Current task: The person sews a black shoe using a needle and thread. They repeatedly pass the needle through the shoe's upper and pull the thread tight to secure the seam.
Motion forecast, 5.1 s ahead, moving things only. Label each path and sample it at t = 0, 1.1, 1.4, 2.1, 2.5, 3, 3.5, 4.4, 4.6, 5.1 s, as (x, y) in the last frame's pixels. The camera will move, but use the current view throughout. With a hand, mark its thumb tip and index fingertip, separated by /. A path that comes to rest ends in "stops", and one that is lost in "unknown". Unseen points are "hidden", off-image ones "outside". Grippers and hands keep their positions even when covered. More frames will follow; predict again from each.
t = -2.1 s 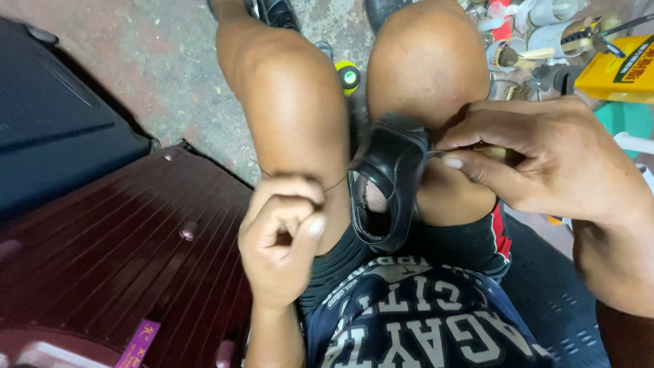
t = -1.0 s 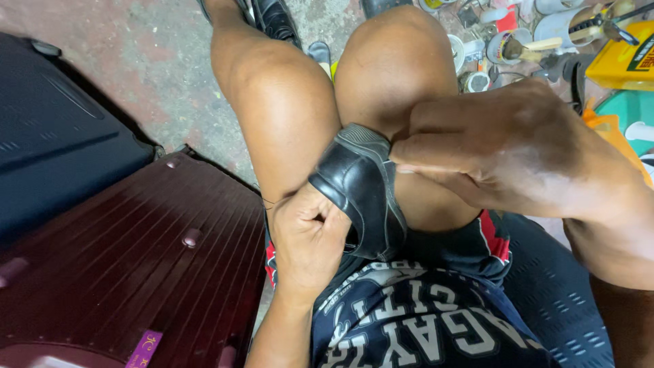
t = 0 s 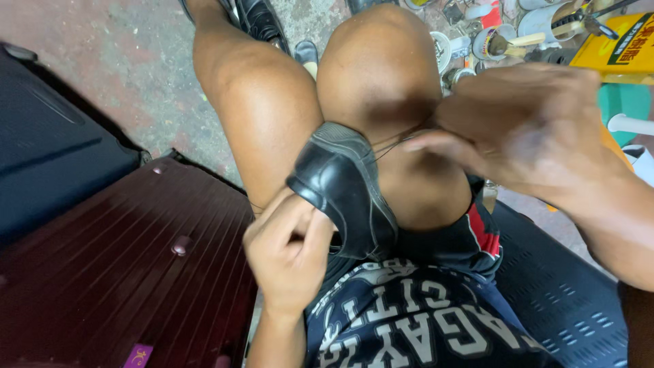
black leather shoe: (344, 190) (341, 176) (334, 169) (350, 184) (355, 187) (343, 194) (343, 189) (344, 191) (344, 192) (334, 198)
wooden-handled stitching awl: hidden (470, 185) (455, 192) (426, 205) (413, 212) (452, 180) (409, 171) (413, 166) (442, 166) (375, 166)
black thread: (393, 145) (409, 189) (273, 211) (407, 175) (402, 224) (393, 150) (271, 192) (290, 193) (283, 231) (419, 102)
left hand: (323, 203)/(319, 207) (363, 211)/(373, 174) (409, 211)/(371, 145) (422, 233)/(348, 144) (422, 231)/(350, 152) (322, 212)/(313, 219) (211, 202)/(208, 218) (300, 199)/(296, 231) (299, 209)/(290, 236) (318, 194)/(311, 197)
right hand: (408, 149)/(456, 116) (426, 202)/(431, 191) (385, 206)/(386, 190) (582, 97)/(605, 93) (438, 188)/(425, 161) (395, 236)/(419, 134) (342, 204)/(367, 121) (384, 190)/(391, 143) (407, 171)/(414, 158) (333, 166)/(349, 174)

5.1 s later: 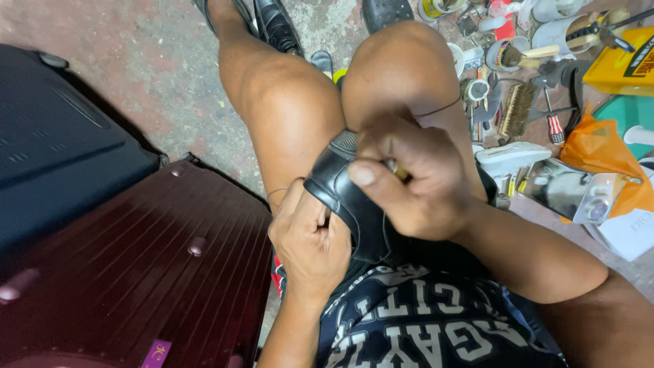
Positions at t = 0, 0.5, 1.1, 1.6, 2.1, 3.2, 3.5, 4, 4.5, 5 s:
black leather shoe: (353, 199) (354, 196) (370, 200) (370, 200) (384, 193) (356, 186) (353, 187) (383, 196) (409, 192) (402, 197)
wooden-handled stitching awl: (396, 169) (473, 149) (545, 130) (502, 137) (509, 203) (379, 159) (405, 159) (451, 157) (510, 190) (461, 205)
black thread: (434, 110) (439, 105) (431, 137) (431, 137) (431, 137) (431, 137) (431, 137) (280, 196) (268, 214) (286, 205)
left hand: (339, 195)/(333, 197) (308, 207)/(312, 202) (304, 359)/(239, 349) (372, 260)/(345, 242) (379, 190)/(376, 166) (363, 195)/(356, 212) (361, 195)/(347, 217) (350, 213)/(331, 188) (346, 227)/(367, 222) (377, 202)/(400, 190)
right hand: (357, 168)/(372, 176) (367, 150)/(377, 157) (569, 105)/(528, 106) (513, 142)/(503, 127) (467, 187)/(457, 169) (430, 172)/(392, 154) (402, 175)/(397, 159) (447, 168)/(438, 157) (483, 188)/(475, 177) (468, 215)/(471, 207)

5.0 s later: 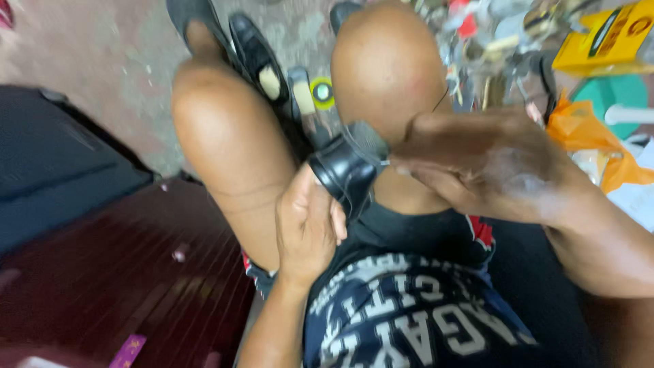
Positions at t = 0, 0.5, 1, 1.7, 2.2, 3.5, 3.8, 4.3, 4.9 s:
black leather shoe: (349, 169) (337, 168) (334, 168) (331, 167) (314, 156) (312, 147) (306, 152) (319, 155) (315, 169)
wooden-handled stitching awl: (393, 163) (363, 154) (350, 153) (384, 149) (403, 147) hidden (543, 51) (504, 65) (404, 154)
black thread: (250, 194) (244, 190) (242, 193) (380, 148) (385, 147) (369, 177) (390, 150) (376, 135) (364, 141)
left hand: (324, 175)/(348, 163) (329, 183)/(338, 191) (323, 188)/(331, 200) (327, 188)/(335, 194) (298, 194)/(273, 180) (382, 197)/(330, 123) (379, 202)/(310, 116) (378, 199)/(299, 109) (273, 196)/(262, 184)
right hand: (402, 172)/(402, 162) (398, 170)/(372, 153) (395, 186)/(362, 164) (370, 161)/(419, 146) (399, 164)/(450, 143) (369, 159)/(370, 150) (532, 53)/(551, 54) (522, 76)/(515, 59) (374, 186)/(366, 126)

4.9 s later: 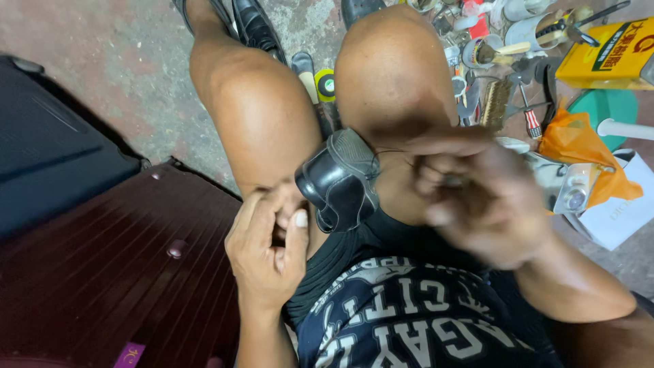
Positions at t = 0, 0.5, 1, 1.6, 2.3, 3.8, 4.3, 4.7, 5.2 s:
black leather shoe: (339, 180) (335, 178) (339, 181) (339, 181) (311, 189) (346, 157) (346, 159) (341, 160) (345, 164)
wooden-handled stitching awl: (450, 180) (400, 177) (429, 190) (449, 173) hidden (387, 174) (379, 175) (365, 178) (398, 174)
black thread: (393, 153) (278, 191) (292, 169) (277, 195) (254, 194) (252, 206) stops
left hand: (297, 208)/(285, 195) (181, 201)/(181, 228) (312, 191)/(298, 203) (296, 215)/(292, 216) (300, 209)/(285, 229) (348, 175)/(356, 159) (354, 179)/(352, 172) (354, 181)/(323, 209) (356, 185)/(339, 203)
right hand: (413, 209)/(409, 145) (350, 193)/(357, 146) (398, 217)/(397, 131) (407, 178)/(419, 173) (316, 171)/(335, 173) (414, 184)/(395, 164) (427, 203)/(391, 173) (420, 219)/(376, 176) (402, 213)/(402, 202)

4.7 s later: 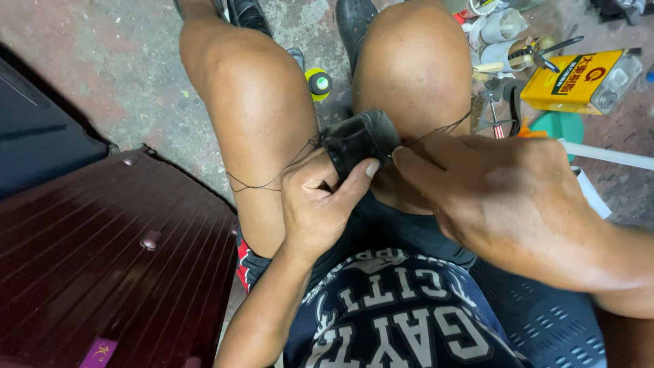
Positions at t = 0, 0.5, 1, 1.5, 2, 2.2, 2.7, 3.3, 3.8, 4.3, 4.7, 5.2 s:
black leather shoe: (358, 143) (360, 148) (358, 149) (396, 155) (403, 151) (393, 157) (377, 152) (360, 157) (362, 155) (357, 160) (365, 152) (363, 144)
wooden-handled stitching awl: (390, 156) (421, 155) (451, 153) (480, 151) (510, 154) (491, 157) (430, 167) (406, 165) (422, 159) (462, 146) (472, 159) (474, 158)
black thread: (261, 186) (261, 186) (261, 186) (261, 186) (240, 203) (239, 206) hidden hidden (414, 155) (406, 165) (400, 161) (399, 163)
left hand: (372, 163)/(339, 189) (372, 168)/(354, 185) (371, 172)/(350, 191) (210, 181)/(220, 191) (385, 200)/(381, 191) (362, 200)/(374, 203) (373, 173)/(380, 172) (362, 179)/(356, 196) (363, 183)/(351, 195) (351, 185)/(353, 194) (352, 191)/(342, 182) (403, 171)/(393, 162)
right hand: (441, 197)/(404, 153) (421, 192)/(424, 181) (397, 184)/(413, 169) (478, 150)/(486, 147) (480, 152)/(480, 145) (477, 157)/(473, 147) (459, 189)/(451, 168) (438, 186)/(425, 167) (431, 154)/(456, 158) (434, 165)/(477, 143) (435, 173)/(478, 155) (432, 168)/(478, 159)

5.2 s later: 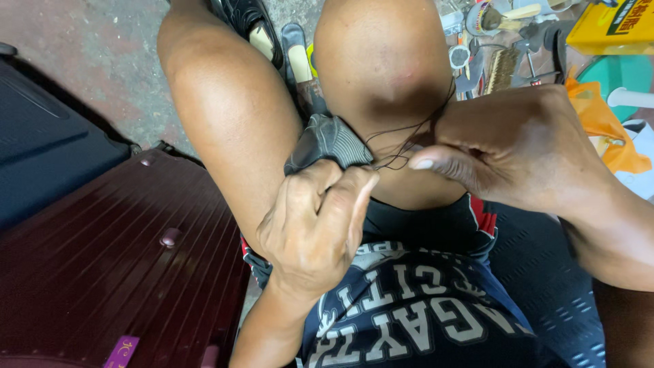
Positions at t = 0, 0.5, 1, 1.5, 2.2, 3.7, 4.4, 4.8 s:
black leather shoe: (327, 148) (338, 147) (338, 147) (338, 147) (338, 147) (338, 170) (340, 173) (331, 171)
wooden-handled stitching awl: (465, 151) (402, 200) (426, 171) (433, 156) (436, 148) hidden hidden hidden
black thread: (393, 151) (404, 156) (369, 177) (400, 136) (401, 147) (407, 167) (409, 178) (373, 191)
left hand: (377, 174)/(360, 168) (360, 188)/(348, 186) (350, 189)/(338, 185) (362, 189)/(350, 168) (366, 179)/(356, 173) (415, 242)/(319, 132) (412, 240)/(308, 131) (322, 218)/(282, 180)
right hand: (415, 165)/(472, 150) (425, 216)/(450, 203) (389, 200)/(384, 158) (400, 174)/(406, 170) (415, 166)/(418, 161) unknown

